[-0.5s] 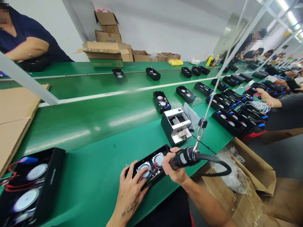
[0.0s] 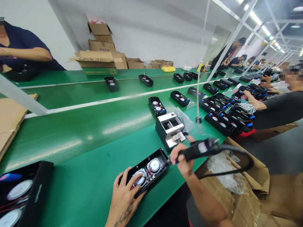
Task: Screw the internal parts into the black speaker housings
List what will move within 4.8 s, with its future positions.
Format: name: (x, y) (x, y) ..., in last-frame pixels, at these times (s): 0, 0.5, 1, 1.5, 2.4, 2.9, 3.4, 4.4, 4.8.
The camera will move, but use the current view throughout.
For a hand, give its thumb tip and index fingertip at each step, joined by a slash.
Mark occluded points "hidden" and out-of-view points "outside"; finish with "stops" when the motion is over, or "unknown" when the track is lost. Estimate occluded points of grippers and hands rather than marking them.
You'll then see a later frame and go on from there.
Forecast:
black electric screwdriver: (196, 151) (196, 136) (195, 125) (180, 163) (152, 184) (193, 153) (183, 136) stops
black speaker housing: (147, 173) (146, 174) (147, 175) (141, 177) (133, 179) (112, 181) (118, 143) (133, 116) (133, 116)
black speaker housing: (19, 199) (19, 199) (19, 199) (19, 199) (19, 199) (19, 199) (19, 199) outside (118, 186)
left hand: (141, 185)/(141, 189) (142, 186)/(141, 188) (141, 186)/(140, 189) (145, 187)/(144, 187) (140, 187)/(147, 178) (124, 190)/(124, 185) (125, 157)/(127, 156) (41, 213)/(47, 197) (141, 193)/(148, 176)

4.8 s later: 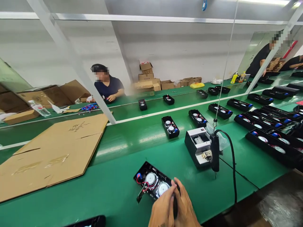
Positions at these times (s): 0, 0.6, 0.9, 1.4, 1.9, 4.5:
black speaker housing: (156, 183) (174, 185) (174, 181) (172, 186) (173, 188) (178, 179)
left hand: (172, 202)/(179, 186) (153, 219)/(161, 222) (157, 209)/(167, 205) (163, 210)/(169, 204) (166, 211)/(172, 204) (167, 193)/(172, 195)
right hand: (170, 209)/(171, 184) (181, 220)/(179, 207) (178, 195)/(172, 193) (177, 205)/(177, 208) (182, 213)/(176, 209) (205, 149)/(209, 148)

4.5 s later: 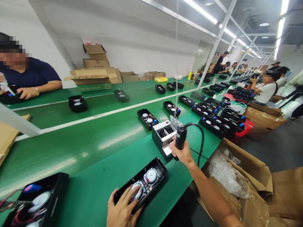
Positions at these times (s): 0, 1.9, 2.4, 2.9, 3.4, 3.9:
black electric screwdriver: (180, 140) (193, 133) (183, 137) (176, 135) (176, 156) (171, 159)
black speaker housing: (143, 185) (136, 191) (135, 192) (135, 194) (132, 192) (133, 192)
left hand: (135, 202)/(141, 201) (129, 206)/(134, 205) (132, 205)/(135, 208) (133, 206)/(133, 208) (132, 207)/(135, 209) (133, 207)/(136, 209)
right hand: (169, 143)/(173, 140) (179, 134)/(184, 130) (173, 139)/(177, 134) (168, 141)/(174, 136) (162, 163)/(165, 154) (156, 167)/(160, 158)

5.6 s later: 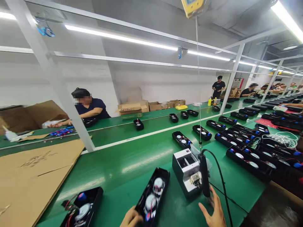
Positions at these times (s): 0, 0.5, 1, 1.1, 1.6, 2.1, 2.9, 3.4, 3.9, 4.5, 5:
black electric screwdriver: (205, 175) (205, 175) (205, 175) (205, 175) (205, 175) (205, 175) (205, 175) (205, 175) (205, 175) (205, 175) (218, 171)
black speaker housing: (83, 211) (83, 211) outside outside (159, 222) (159, 218) (161, 224) (162, 214) (163, 213) (164, 221) (165, 218)
right hand: (201, 199)/(209, 186) (204, 204)/(208, 193) unknown

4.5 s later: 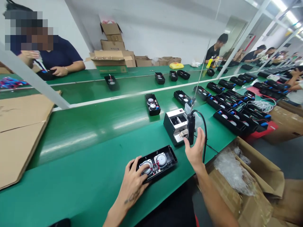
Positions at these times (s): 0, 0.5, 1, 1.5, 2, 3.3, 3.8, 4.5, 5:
black electric screwdriver: (191, 128) (208, 128) (192, 127) (187, 146) (187, 145) (179, 133) (172, 132) (181, 154) (180, 164)
left hand: (149, 180)/(148, 178) (149, 178)/(147, 178) (150, 174)/(148, 176) (149, 173)/(150, 175) (149, 174)/(150, 175) (150, 177)/(150, 178) (149, 178)/(151, 178) (150, 174)/(150, 176) (150, 174)/(150, 176)
right hand: (187, 136)/(197, 126) (193, 130)/(196, 125) (181, 131)/(185, 127) (169, 151)/(173, 141) (170, 151)/(173, 141) (164, 141)/(169, 132) (160, 141)/(164, 133) (162, 158)/(165, 156) (159, 165)/(163, 165)

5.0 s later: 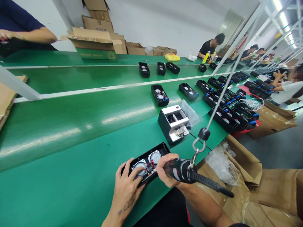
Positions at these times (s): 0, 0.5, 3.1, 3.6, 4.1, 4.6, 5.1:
black electric screwdriver: (178, 170) (202, 123) (198, 140) (220, 114) (191, 124) (169, 158) (159, 164)
left hand: (142, 177)/(142, 179) (142, 172)/(141, 177) (147, 171)/(144, 176) (144, 169)/(142, 173) (146, 170)/(142, 174) (146, 173)/(147, 172) (143, 172)/(148, 168)
right hand: (154, 170)/(158, 169) (187, 118)/(192, 117) (182, 142)/(186, 129) (202, 109)/(212, 103) (180, 129)/(185, 126) (144, 172)/(151, 156) (134, 178)/(139, 166)

